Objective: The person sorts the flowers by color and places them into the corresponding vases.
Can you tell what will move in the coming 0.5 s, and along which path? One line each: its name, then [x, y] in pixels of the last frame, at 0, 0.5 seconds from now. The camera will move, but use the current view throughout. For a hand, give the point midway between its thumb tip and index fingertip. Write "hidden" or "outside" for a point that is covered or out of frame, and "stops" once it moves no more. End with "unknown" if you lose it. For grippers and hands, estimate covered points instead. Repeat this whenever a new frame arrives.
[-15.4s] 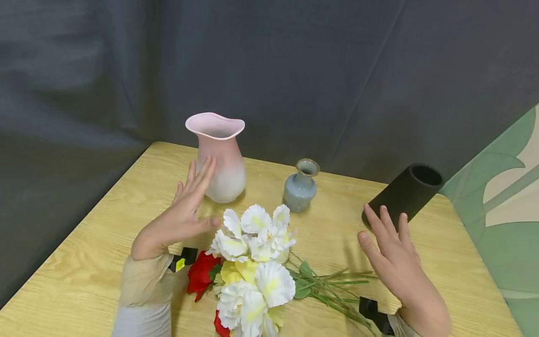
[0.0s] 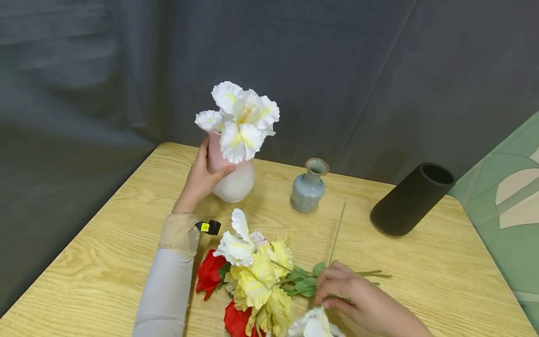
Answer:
white artificial iris flower: [315, 327] [312, 265]
right hand: [323, 310] [327, 256]

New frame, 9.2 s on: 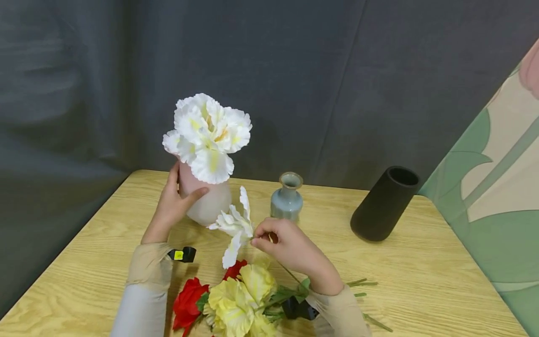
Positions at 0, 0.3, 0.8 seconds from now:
white artificial iris flower: [235, 226] [260, 199] hidden
right hand: [258, 245] [279, 221] unknown

